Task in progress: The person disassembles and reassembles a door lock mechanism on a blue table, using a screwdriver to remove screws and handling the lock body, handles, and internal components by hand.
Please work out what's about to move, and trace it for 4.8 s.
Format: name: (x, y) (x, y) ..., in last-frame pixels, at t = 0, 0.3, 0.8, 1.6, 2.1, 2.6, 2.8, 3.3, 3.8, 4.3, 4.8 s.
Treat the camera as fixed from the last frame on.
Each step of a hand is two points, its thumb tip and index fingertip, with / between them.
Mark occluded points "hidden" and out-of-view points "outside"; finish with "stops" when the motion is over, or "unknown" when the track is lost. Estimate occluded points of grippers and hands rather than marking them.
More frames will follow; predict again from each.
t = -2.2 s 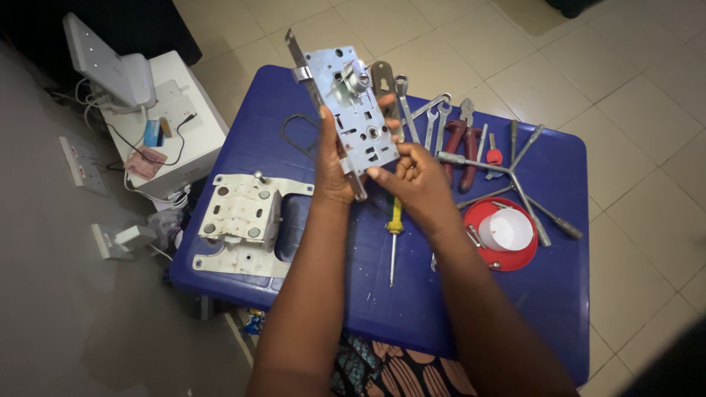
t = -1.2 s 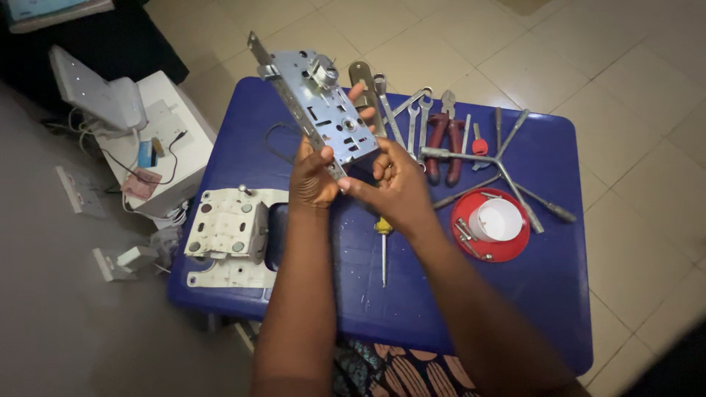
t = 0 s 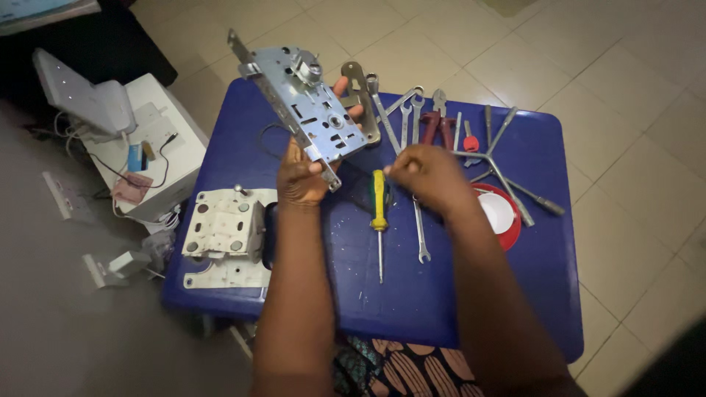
silver mortise lock body: (306, 107) (309, 99) (306, 113) (322, 109) (325, 109) (321, 107) (320, 107) (329, 97) (324, 97) (321, 97) (315, 96)
yellow and green screwdriver: (379, 225) (379, 225) (391, 206) (406, 157) (405, 152) (412, 147) (413, 145) (427, 142) (426, 142) (425, 141) (419, 151)
left hand: (322, 169)/(321, 82) (316, 161)/(323, 85) (265, 151)/(335, 82) (299, 127)/(346, 91) (308, 125)/(350, 92) (286, 118)/(343, 95) (297, 115)/(304, 91) (350, 130)/(284, 82) (353, 132)/(281, 80) (339, 130)/(282, 83) (330, 133)/(278, 88)
right hand: (385, 173)/(396, 173) (383, 187)/(401, 192) (378, 194)/(386, 193) (411, 158)/(421, 144) (414, 154)/(416, 144) (424, 142)/(423, 138) (430, 138)/(424, 139) (446, 132)/(436, 138) (446, 129)/(436, 135) (446, 130)/(436, 133) (432, 135)/(430, 142)

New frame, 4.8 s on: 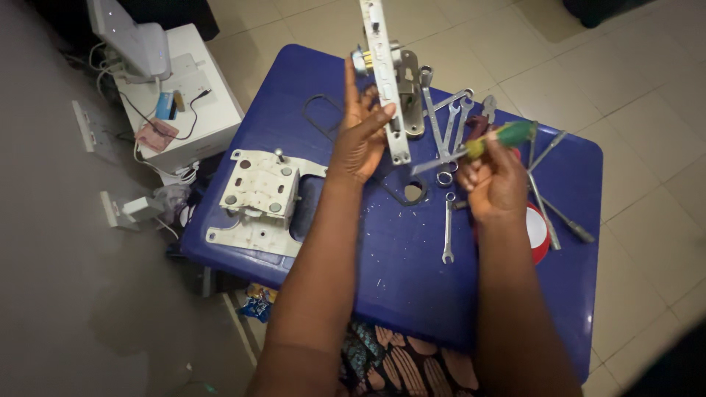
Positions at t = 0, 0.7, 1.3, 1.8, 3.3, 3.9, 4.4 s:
silver mortise lock body: (383, 75) (381, 78) (389, 80) (390, 79) (389, 82) (391, 88) (394, 82)
yellow and green screwdriver: (474, 149) (399, 220) stops
small screw: hidden hidden hidden hidden (446, 155) (437, 159) (381, 149)
left hand: (393, 113)/(344, 60) (374, 106)/(366, 56) (375, 110)/(390, 63) (361, 113)/(395, 63) (355, 107)/(401, 54) (360, 107)/(407, 58) (362, 110)/(425, 76)
right hand: (491, 136)/(486, 143) (389, 201)/(413, 202) (456, 150)/(451, 145) (456, 153)/(452, 144) (452, 159)/(449, 151) (444, 164)/(445, 151) (385, 149)/(390, 137)

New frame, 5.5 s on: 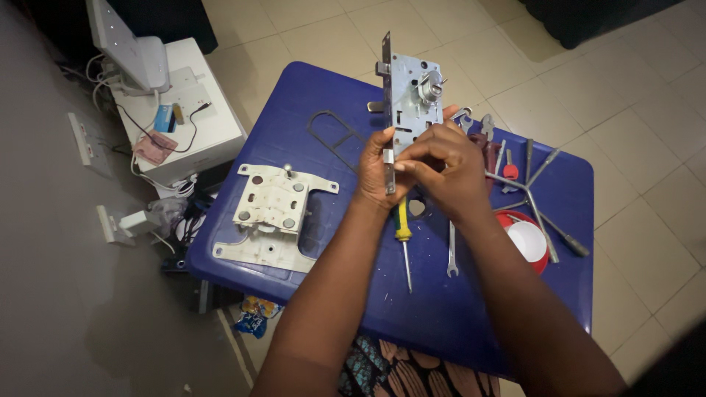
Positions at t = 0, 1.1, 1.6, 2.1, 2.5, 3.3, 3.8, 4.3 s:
silver mortise lock body: (413, 108) (408, 112) (407, 113) (407, 112) (409, 110) (408, 112) (407, 112) (398, 109)
left hand: (387, 128)/(434, 112) (389, 119)/(430, 105) (388, 118)/(432, 108) (388, 118)/(428, 105) (391, 115)/(429, 109) (386, 115)/(430, 108) (382, 113)/(427, 99) (370, 114)/(416, 89)
right hand: (400, 166)/(404, 161) (403, 160)/(408, 154) (402, 157)/(404, 153) (402, 159)/(405, 155) (402, 165)/(407, 157) (406, 156)/(406, 150) (423, 155)/(426, 135) (392, 221)/(412, 206)

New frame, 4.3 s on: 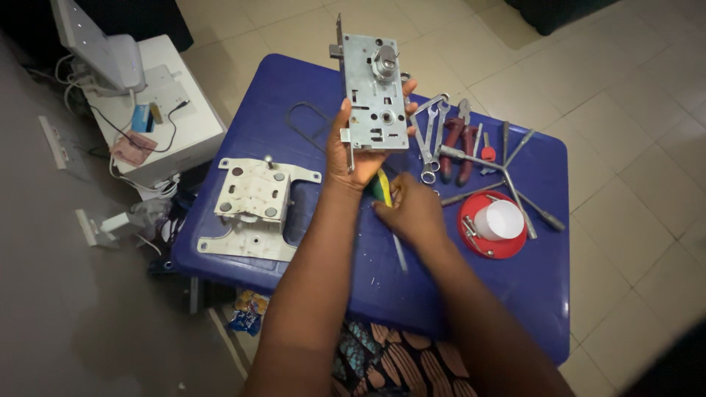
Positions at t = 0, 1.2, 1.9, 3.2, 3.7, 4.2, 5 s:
yellow and green screwdriver: (389, 214) (428, 108) (429, 107) (429, 114) (431, 115) (438, 118) (458, 130)
left hand: (343, 100)/(389, 73) (351, 99)/(391, 78) (356, 100)/(392, 80) (359, 105)/(391, 83) (352, 100)/(385, 81) (351, 100)/(384, 80) (363, 103)/(391, 85)
right hand: (375, 208)/(395, 192) (443, 109)/(482, 61) (444, 107)/(483, 66) (432, 115)/(464, 65) (462, 108)/(452, 53) (464, 123)/(446, 93) (446, 143)/(452, 101)

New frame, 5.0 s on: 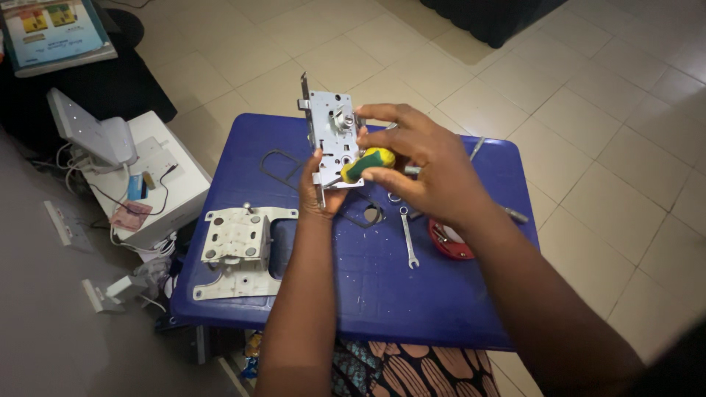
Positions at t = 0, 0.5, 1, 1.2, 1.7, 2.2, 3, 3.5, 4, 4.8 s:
silver mortise lock body: (333, 139) (323, 137) (317, 131) (319, 131) (318, 131) (317, 129) (320, 130) (317, 130) (320, 131) (323, 130)
yellow and green screwdriver: (356, 170) (370, 156) (377, 153) (372, 155) (378, 152) (378, 153) (368, 164) stops
left hand: (317, 149)/(342, 129) (288, 143)/(333, 121) (301, 154)/(327, 122) (292, 157)/(327, 121) (283, 149)/(328, 128) (309, 159)/(317, 125) (315, 160)/(319, 127) (314, 158)/(319, 125) (311, 159)/(327, 133) (315, 156)/(325, 132)
right hand: (367, 176)/(361, 145) (402, 158)/(386, 131) (418, 154)/(404, 128) (413, 157)/(400, 131) (416, 153)/(404, 129) (421, 153)/(410, 127) (384, 168)/(375, 144) (389, 167)/(381, 140) (389, 167)/(386, 136) (393, 171)/(382, 146)

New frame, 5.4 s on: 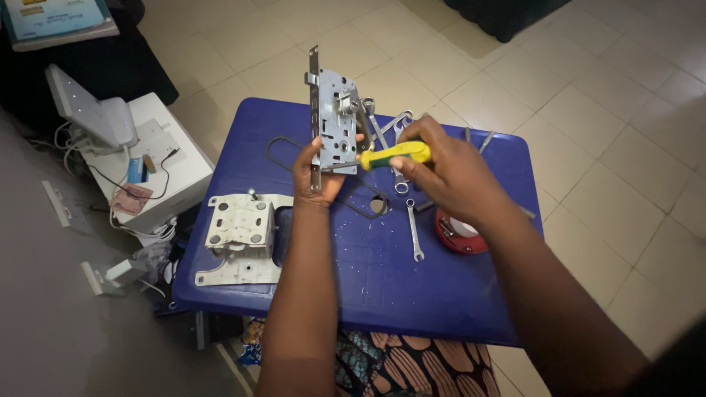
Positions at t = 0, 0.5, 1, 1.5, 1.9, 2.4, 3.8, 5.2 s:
silver mortise lock body: (334, 121) (335, 121) (337, 122) (338, 124) (338, 124) (337, 126) (342, 127) (348, 125)
yellow and green screwdriver: (375, 159) (367, 168) (372, 173) (372, 168) (368, 162) (365, 167) (380, 191) (386, 193)
left hand: (316, 142)/(339, 120) (314, 144)/(342, 121) (318, 145)/(345, 121) (318, 147)/(344, 124) (318, 145)/(345, 125) (318, 146)/(346, 127) (311, 136)/(342, 123) (336, 145)/(348, 124)
right hand: (397, 168)/(407, 149) (378, 183)/(384, 166) (381, 186)/(389, 164) (396, 172)/(398, 154) (391, 176)/(403, 149) (373, 178)/(381, 152) (386, 210)/(389, 183) (399, 214)/(382, 187)

